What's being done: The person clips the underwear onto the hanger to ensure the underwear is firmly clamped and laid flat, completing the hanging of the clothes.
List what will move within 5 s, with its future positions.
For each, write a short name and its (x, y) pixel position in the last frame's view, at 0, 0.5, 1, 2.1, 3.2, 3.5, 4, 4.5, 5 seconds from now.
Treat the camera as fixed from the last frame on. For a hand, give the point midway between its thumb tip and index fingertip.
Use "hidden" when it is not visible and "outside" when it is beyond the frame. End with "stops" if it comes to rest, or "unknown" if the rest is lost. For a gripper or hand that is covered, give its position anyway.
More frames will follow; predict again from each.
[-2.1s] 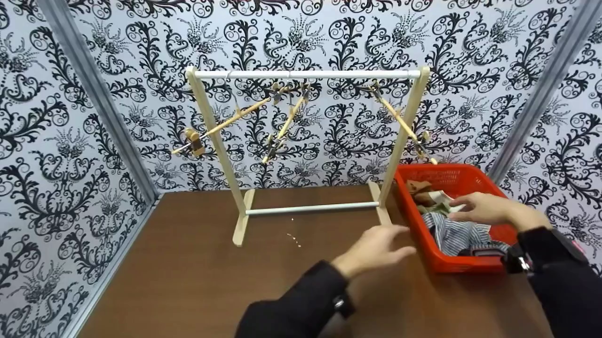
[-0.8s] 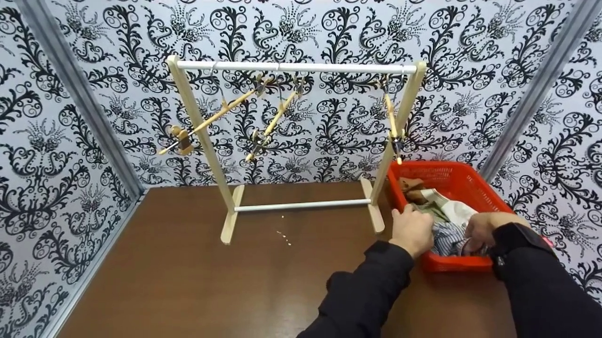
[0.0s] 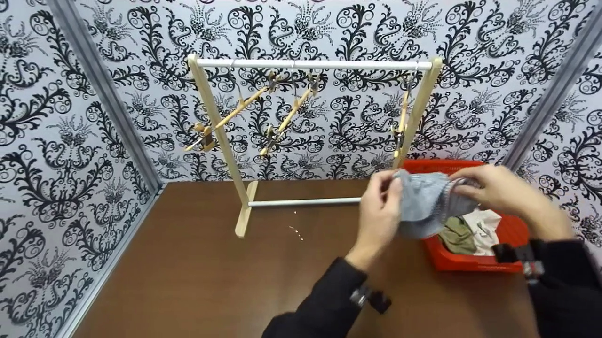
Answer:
gray striped boxer shorts: (425, 202) (363, 237) (334, 251) (333, 270) (356, 255) (352, 256) (347, 255) (353, 252) (371, 247)
left hand: (404, 181) (317, 206) (282, 215) (321, 236) (358, 250) (360, 253) (354, 252) (353, 254) (341, 254)
right hand: (453, 192) (407, 219) (381, 232) (364, 235) (364, 222) (357, 225) (351, 230) (362, 223) (392, 208)

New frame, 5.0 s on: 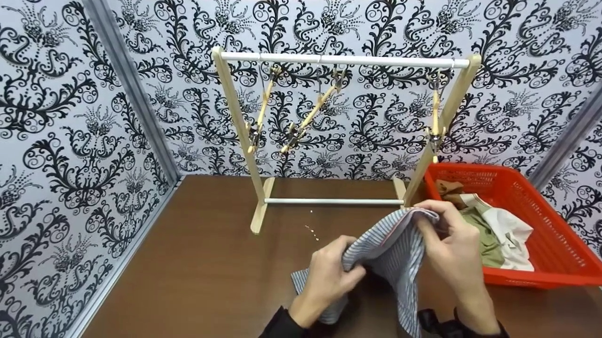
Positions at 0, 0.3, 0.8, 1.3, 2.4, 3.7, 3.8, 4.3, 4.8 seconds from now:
gray striped boxer shorts: (393, 253) (392, 252) (391, 250) (387, 255) (389, 259) (386, 262) (386, 261) (380, 268) (353, 248)
left hand: (360, 258) (345, 257) (317, 254) (304, 248) (355, 296) (348, 292) (347, 290) (323, 238) (271, 207)
right hand: (418, 214) (427, 212) (433, 210) (438, 208) (425, 213) (423, 215) (423, 215) (425, 215) (438, 212)

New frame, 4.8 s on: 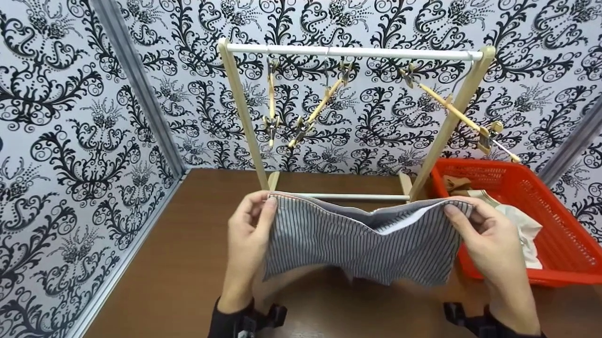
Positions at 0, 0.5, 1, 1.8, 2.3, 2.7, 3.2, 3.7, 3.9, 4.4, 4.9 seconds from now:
gray striped boxer shorts: (359, 244) (348, 275) (344, 278) (342, 283) (343, 284) (343, 285) (343, 285) (343, 284) (343, 283) stops
left hand: (277, 202) (277, 212) (283, 224) (283, 231) (291, 234) (298, 260) (283, 255) (283, 255) (281, 253) (287, 231) (283, 227)
right hand: (447, 208) (429, 219) (406, 232) (397, 236) (398, 228) (383, 260) (385, 262) (394, 255) (402, 246) (403, 241) (400, 238)

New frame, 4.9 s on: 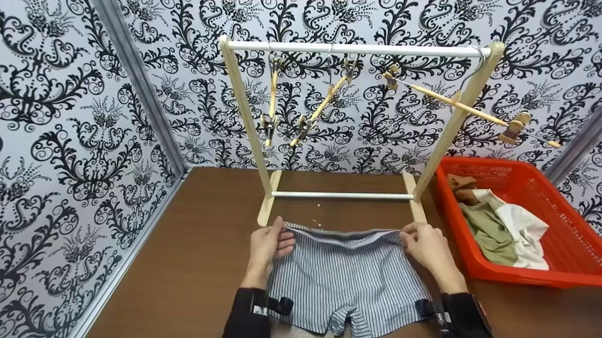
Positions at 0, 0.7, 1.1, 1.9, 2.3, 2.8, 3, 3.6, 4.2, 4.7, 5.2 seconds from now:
wooden clip hanger: (273, 95) (273, 95) (273, 95) (273, 95) (273, 95) (271, 94) (273, 93) (270, 94) (260, 84) (250, 149) (281, 196)
left hand: (285, 226) (317, 253) (316, 259) (292, 204) (255, 142) (262, 121) (263, 117) (259, 119) (246, 128) (244, 197) (267, 243)
right hand: (404, 238) (385, 259) (388, 272) (361, 279) unknown

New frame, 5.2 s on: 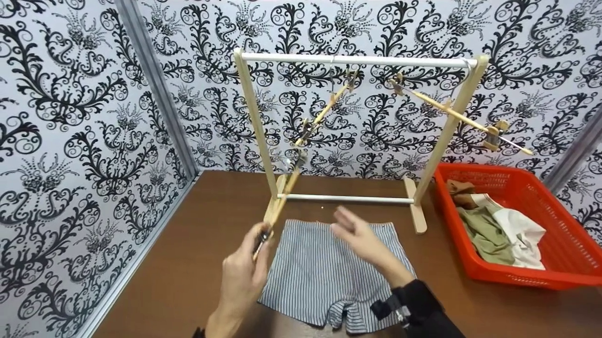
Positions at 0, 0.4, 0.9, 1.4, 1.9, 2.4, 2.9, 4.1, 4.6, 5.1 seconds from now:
wooden clip hanger: (285, 194) (314, 220) (330, 232) (339, 220) (340, 217) (341, 217) (341, 217) (340, 219) (341, 219) (335, 220)
left hand: (271, 235) (280, 249) (287, 238) (299, 216) (305, 214) (306, 214) (306, 213) (306, 213) (300, 217) (291, 227)
right hand: (336, 218) (358, 207) (379, 214) (385, 220) (383, 215) (383, 216) (383, 216) (381, 227) (380, 225) (333, 204)

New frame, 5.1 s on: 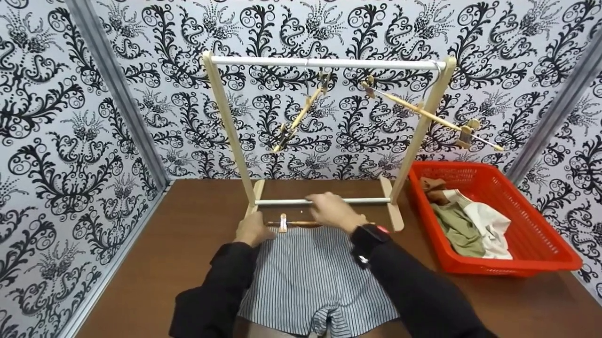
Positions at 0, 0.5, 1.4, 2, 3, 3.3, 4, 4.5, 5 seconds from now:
wooden clip hanger: (315, 223) (326, 222) (326, 223) (340, 221) (342, 221) (338, 217) (340, 217) stops
left hand: (271, 234) (275, 234) (276, 235) (282, 229) (278, 229) (276, 231) (279, 222) stops
right hand: (313, 208) (287, 219) (288, 226) (280, 217) stops

